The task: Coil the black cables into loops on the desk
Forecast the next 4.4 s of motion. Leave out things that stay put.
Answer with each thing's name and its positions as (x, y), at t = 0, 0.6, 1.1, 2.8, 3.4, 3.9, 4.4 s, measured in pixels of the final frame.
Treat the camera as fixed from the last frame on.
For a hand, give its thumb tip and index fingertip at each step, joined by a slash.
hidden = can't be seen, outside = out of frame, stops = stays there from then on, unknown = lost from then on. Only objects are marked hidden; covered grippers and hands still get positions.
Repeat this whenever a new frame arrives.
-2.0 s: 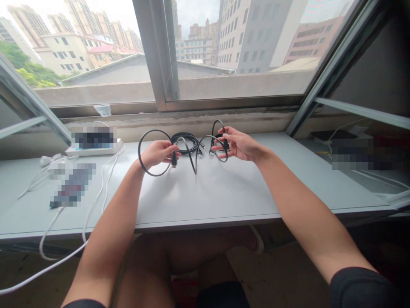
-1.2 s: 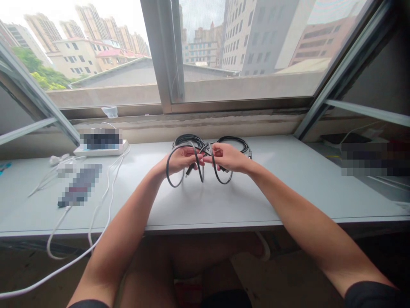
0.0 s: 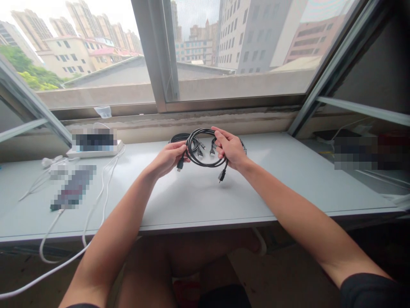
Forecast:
black HDMI cable: (205, 149) (198, 161) (192, 157) (189, 136) (184, 140) stops
black HDMI cable: (228, 144) (228, 144) (228, 144) (230, 143) (234, 142) (215, 129) (208, 135)
left hand: (191, 145)/(192, 149) (195, 147)/(194, 143) (187, 147)/(189, 141) (177, 135)/(179, 132) (181, 131)/(175, 130) (209, 144)/(206, 152) (196, 141)/(196, 145)
right hand: (213, 132)/(211, 128) (204, 140)/(202, 141) (201, 145)/(200, 144) (238, 148)/(246, 149) (245, 132)/(245, 133) (233, 118)/(230, 127) (208, 137)/(208, 141)

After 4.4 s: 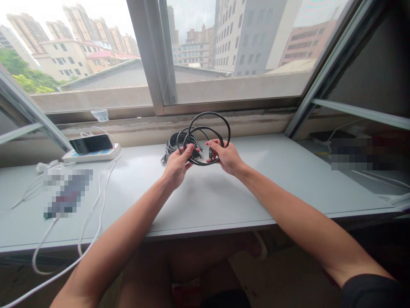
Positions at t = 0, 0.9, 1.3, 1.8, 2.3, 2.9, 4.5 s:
black HDMI cable: (206, 139) (206, 146) (202, 157) (200, 154) (201, 150) (189, 168) (197, 156)
left hand: (195, 144)/(194, 149) (203, 166)/(199, 152) (176, 149)/(175, 152) (167, 141)/(166, 147) (170, 142)/(169, 155) (198, 155)/(205, 158) unknown
right hand: (206, 141)/(207, 145) (217, 136)/(218, 141) (227, 133)/(223, 146) (236, 136)/(237, 139) (247, 134)/(236, 130) (200, 181)/(196, 172) (210, 144)/(206, 136)

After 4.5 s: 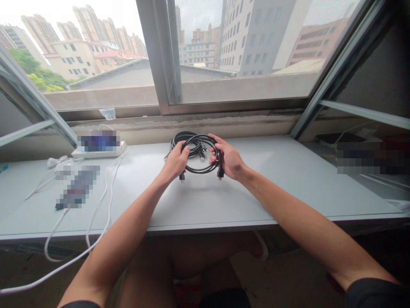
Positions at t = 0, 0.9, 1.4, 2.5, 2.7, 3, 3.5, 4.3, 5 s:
black HDMI cable: (201, 154) (206, 157) (199, 161) (194, 162) (196, 164) (206, 157) (203, 163) (197, 157) (192, 159)
right hand: (214, 143)/(210, 135) (215, 139)/(212, 137) (208, 145)/(205, 145) (207, 150)/(203, 146) (204, 149)/(200, 145) (217, 136)/(211, 136) (211, 145)/(208, 146) (205, 149)/(202, 144) (208, 147)/(206, 146)

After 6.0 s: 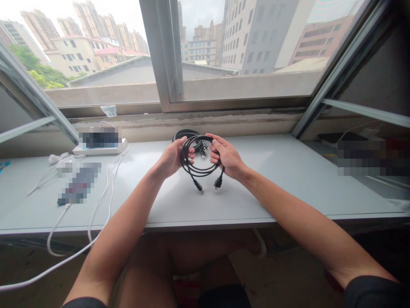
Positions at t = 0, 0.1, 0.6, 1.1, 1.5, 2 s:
black HDMI cable: (201, 157) (209, 150) (211, 148) (207, 158) (197, 153) (207, 156)
left hand: (189, 138)/(198, 141) (192, 141)/(201, 144) (195, 143)/(201, 139) (198, 146)/(201, 141) (187, 139)/(190, 138) (195, 150)/(197, 146)
right hand: (211, 140)/(208, 136) (218, 136)/(216, 132) (221, 133)/(216, 128) (212, 138)/(212, 140) (211, 140)/(207, 145) (213, 139)/(216, 146)

